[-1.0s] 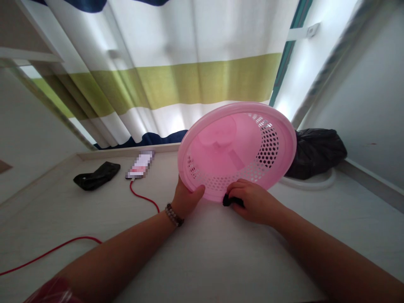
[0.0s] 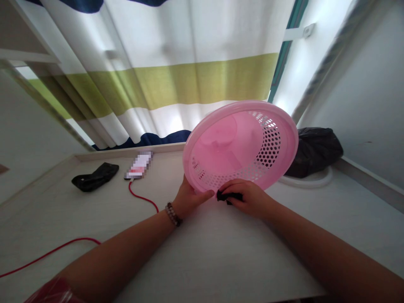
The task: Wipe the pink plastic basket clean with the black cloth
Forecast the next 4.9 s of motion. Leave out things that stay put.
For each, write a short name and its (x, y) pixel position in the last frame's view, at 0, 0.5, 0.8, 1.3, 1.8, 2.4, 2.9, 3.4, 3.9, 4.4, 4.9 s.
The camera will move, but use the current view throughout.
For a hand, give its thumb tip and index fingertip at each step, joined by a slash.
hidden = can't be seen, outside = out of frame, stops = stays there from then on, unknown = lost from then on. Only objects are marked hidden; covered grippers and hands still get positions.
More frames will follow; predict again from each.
black cloth: (229, 196) (227, 198) (219, 199) (228, 198) (225, 199) (228, 197) (228, 198) (225, 198) (236, 195) (231, 196) (224, 199)
right hand: (230, 201)/(220, 198) (230, 201)/(220, 199) (224, 203)/(211, 199) (230, 202)/(221, 200) (229, 203)/(217, 201) (229, 201)/(220, 198) (229, 202)/(222, 198) (227, 203)/(217, 198) (235, 200)/(230, 197) (230, 201)/(226, 198) (227, 203)/(217, 198)

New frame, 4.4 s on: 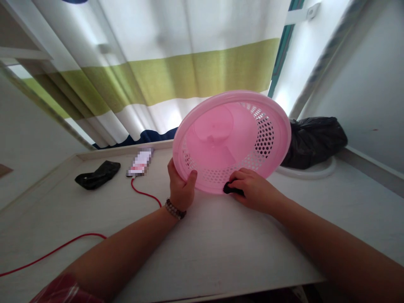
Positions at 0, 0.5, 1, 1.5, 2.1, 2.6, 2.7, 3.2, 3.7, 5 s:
left hand: (198, 172)/(180, 156) (205, 178)/(186, 157) stops
right hand: (232, 195)/(227, 191) (229, 196)/(218, 192) (234, 191)/(232, 190) (229, 193)/(223, 189) (232, 193)/(230, 190) (233, 191)/(230, 188) (231, 191)/(227, 187) (231, 190)/(233, 188) stops

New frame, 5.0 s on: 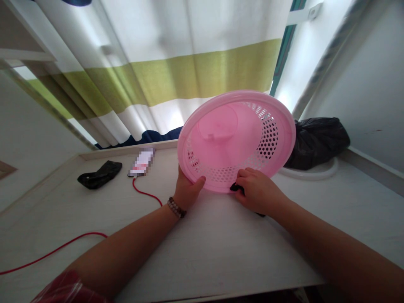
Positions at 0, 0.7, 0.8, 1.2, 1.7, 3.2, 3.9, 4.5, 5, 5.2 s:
black cloth: (238, 189) (237, 188) (236, 188) (233, 190) (230, 189) (229, 192) (231, 188) (243, 202) stops
left hand: (206, 177)/(189, 156) (206, 177)/(189, 156) (206, 178)/(189, 156) (206, 177)/(189, 156) (206, 177)/(189, 156) (204, 177)/(189, 156) (208, 178)/(207, 165) stops
right hand: (236, 191)/(236, 190) (236, 190)/(237, 191) (236, 191)/(235, 191) (235, 194)/(231, 194) (232, 195)/(227, 191) (233, 198)/(222, 192) (231, 193)/(226, 184) (222, 180)/(215, 170) stops

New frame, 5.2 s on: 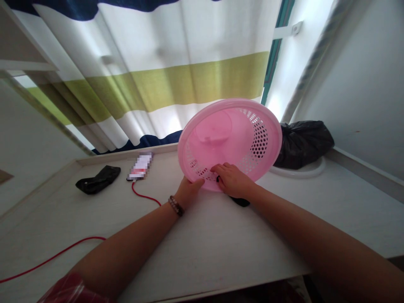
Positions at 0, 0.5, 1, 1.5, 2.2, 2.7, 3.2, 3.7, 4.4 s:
black cloth: (239, 201) (239, 201) (238, 199) (235, 194) (235, 194) (235, 194) (235, 194) (235, 194) (235, 187)
right hand: (220, 180)/(212, 172) (218, 180)/(212, 171) (218, 177)/(215, 173) (218, 172)/(216, 173) (217, 173)/(214, 171) (216, 173)/(216, 173) (364, 258)/(371, 263) (286, 226)/(267, 199) (247, 200)/(236, 188)

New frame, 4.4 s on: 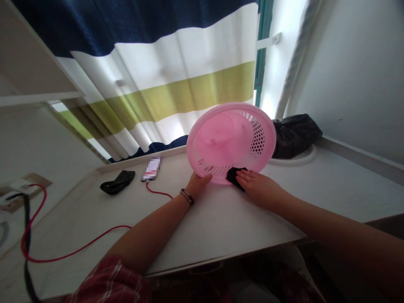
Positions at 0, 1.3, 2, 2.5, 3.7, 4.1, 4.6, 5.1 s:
pink plastic basket: (231, 143) (245, 143) (238, 142) (227, 133) (221, 131) (220, 130) (213, 131) (210, 133)
black cloth: (235, 177) (253, 186) (253, 153) (251, 111) (241, 147) (239, 159) (235, 171) (226, 168)
left hand: (213, 175)/(212, 165) (213, 165)/(213, 163) unknown
right hand: (246, 186)/(236, 178) (260, 198)/(252, 186) (259, 162)/(247, 151) (250, 113)/(243, 111) (240, 140)/(241, 141) (237, 156)/(238, 155) (231, 166)/(230, 165) (224, 158)/(224, 160)

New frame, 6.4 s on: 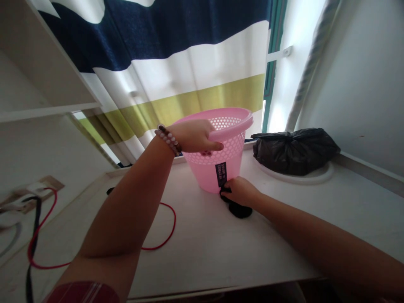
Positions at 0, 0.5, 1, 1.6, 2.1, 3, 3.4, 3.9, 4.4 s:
black cloth: (235, 205) (229, 188) (224, 178) (232, 200) (234, 200) (230, 200) (223, 177) (228, 192) (222, 192)
left hand: (223, 147)/(210, 153) (224, 148)/(211, 152) (224, 147)/(210, 152) (226, 147)/(213, 152) (224, 147)/(212, 153) (219, 150)/(213, 151) (223, 148)/(212, 150) (207, 128)/(199, 134) (202, 134)/(187, 149)
right hand: (223, 193)/(227, 194) (224, 181)/(229, 183) (221, 172)/(227, 175) (221, 185)/(227, 186) (226, 191)/(227, 189) (222, 192)/(225, 191) (221, 170)/(226, 170) (225, 183)/(226, 183) (222, 184)/(226, 188)

